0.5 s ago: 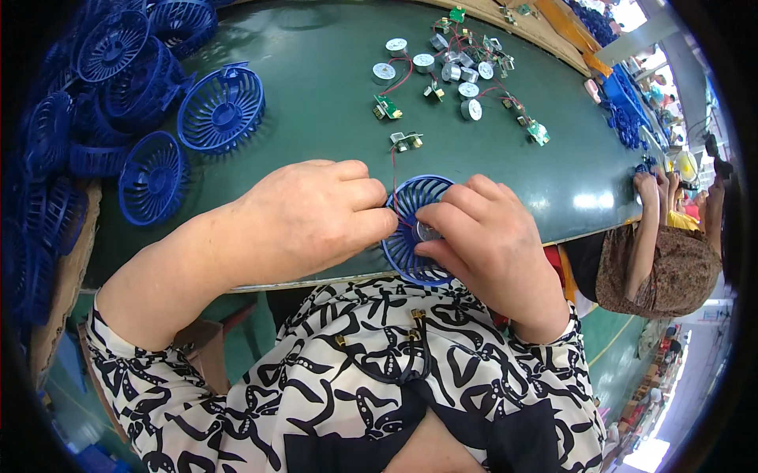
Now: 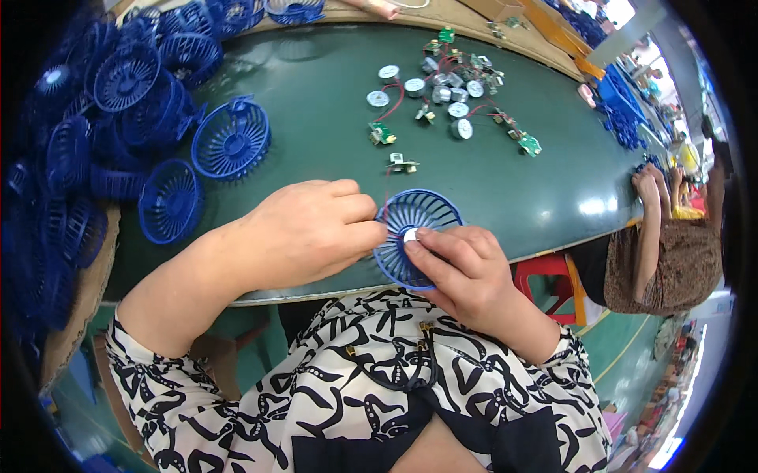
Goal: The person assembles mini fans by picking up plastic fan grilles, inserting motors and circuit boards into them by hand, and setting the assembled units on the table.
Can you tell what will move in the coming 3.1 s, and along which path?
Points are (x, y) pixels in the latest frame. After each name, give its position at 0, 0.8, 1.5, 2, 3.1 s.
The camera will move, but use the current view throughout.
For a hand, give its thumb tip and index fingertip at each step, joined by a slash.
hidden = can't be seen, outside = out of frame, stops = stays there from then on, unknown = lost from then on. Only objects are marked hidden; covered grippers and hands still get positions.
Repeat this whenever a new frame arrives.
blue plastic fan grille: (420, 238) (583, 171) stops
silver motor with wired circuit board: (412, 238) (581, 173) stops
blue plastic fan grille: (231, 140) (231, 140) (304, 175) (327, 178) (362, 208)
silver motor with wired circuit board: (458, 110) (458, 110) (467, 104) (527, 199) (597, 207)
left hand: (349, 253)/(373, 234) (310, 174)/(327, 127) (285, 174)/(292, 120) (296, 214)/(306, 133) (315, 233)/(338, 207)
right hand: (420, 293)/(410, 247) (514, 157)/(519, 131) (453, 115)/(468, 100) (510, 202)/(522, 196) (552, 462)/(484, 458)

